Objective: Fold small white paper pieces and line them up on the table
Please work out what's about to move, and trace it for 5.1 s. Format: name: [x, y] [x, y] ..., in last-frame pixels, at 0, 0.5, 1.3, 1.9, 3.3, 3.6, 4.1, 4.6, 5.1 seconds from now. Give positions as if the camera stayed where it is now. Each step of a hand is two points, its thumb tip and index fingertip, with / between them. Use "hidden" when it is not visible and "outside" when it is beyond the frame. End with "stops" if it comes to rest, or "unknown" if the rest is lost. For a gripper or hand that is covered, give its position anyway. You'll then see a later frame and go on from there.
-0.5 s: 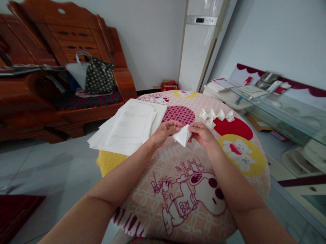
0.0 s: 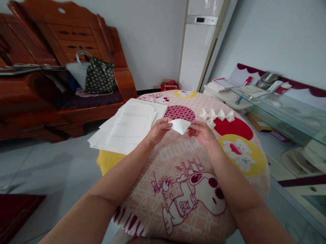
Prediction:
small folded white paper: [180, 126] [178, 133] [180, 136] [182, 137] [184, 148] stops
left hand: [174, 126]/[171, 127] [180, 131]/[178, 126] [180, 131]/[179, 131] [182, 130]/[180, 131] [180, 147]/[182, 147] [181, 147]/[183, 146] [180, 145]/[179, 146] stops
right hand: [191, 126]/[189, 126] [182, 131]/[180, 129] [183, 128]/[185, 131] [182, 130]/[185, 131] [189, 149]/[190, 148] stops

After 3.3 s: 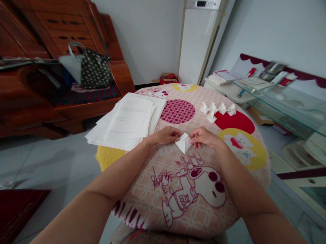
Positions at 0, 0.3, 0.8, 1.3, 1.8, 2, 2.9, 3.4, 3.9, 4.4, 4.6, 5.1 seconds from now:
left hand: [180, 142]/[181, 142] [181, 142]/[182, 141] [180, 139]/[179, 141] [179, 141]/[179, 138] [179, 142]/[178, 139] [179, 141]/[178, 139] [181, 141]/[186, 143] [182, 146]/[186, 144] [182, 147]/[185, 142] [178, 140]/[181, 136] [175, 140]/[172, 143] [177, 143]/[171, 146]
right hand: [188, 143]/[190, 142] [188, 143]/[190, 142] [186, 141]/[189, 141] [187, 143]/[189, 141] [187, 143]/[189, 141] [187, 143]/[189, 141] [192, 142]/[192, 141] [187, 151]/[190, 146] [195, 142]/[194, 141] [184, 138]/[183, 137] stops

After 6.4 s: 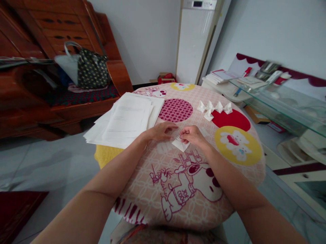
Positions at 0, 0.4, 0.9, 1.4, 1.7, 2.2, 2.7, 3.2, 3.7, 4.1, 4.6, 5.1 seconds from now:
small folded white paper: [181, 143] [182, 142] [182, 142] [179, 131] [181, 132] [182, 130] [181, 127] [181, 127] [180, 139] [179, 140] [180, 144] [179, 143]
left hand: [173, 140]/[179, 129] [179, 144]/[184, 136] [178, 144]/[184, 132] [180, 129]/[176, 132] [180, 133]/[177, 135] [181, 132]/[176, 135] [180, 130]/[175, 133] [183, 132]/[179, 132] [175, 140]/[177, 137] [170, 137]/[175, 134] [175, 146]/[179, 140] [175, 145]/[178, 141]
right hand: [181, 137]/[180, 136] [186, 135]/[187, 136] [185, 140]/[188, 139] [181, 135]/[184, 136] [183, 130]/[186, 133] [184, 124]/[188, 131] [181, 129]/[185, 134] [184, 132]/[189, 135] [184, 141]/[191, 142] [187, 139]/[185, 141] [184, 145]/[183, 143] [183, 146]/[182, 145]

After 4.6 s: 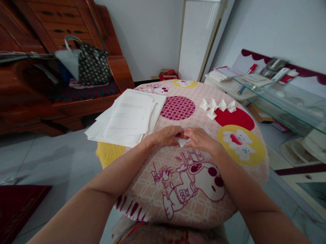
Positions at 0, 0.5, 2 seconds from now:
left hand: [177, 144]/[181, 138] [177, 143]/[180, 139] [179, 133]/[176, 136]
right hand: [186, 144]/[185, 141] [185, 144]/[184, 143] [188, 136]/[191, 139]

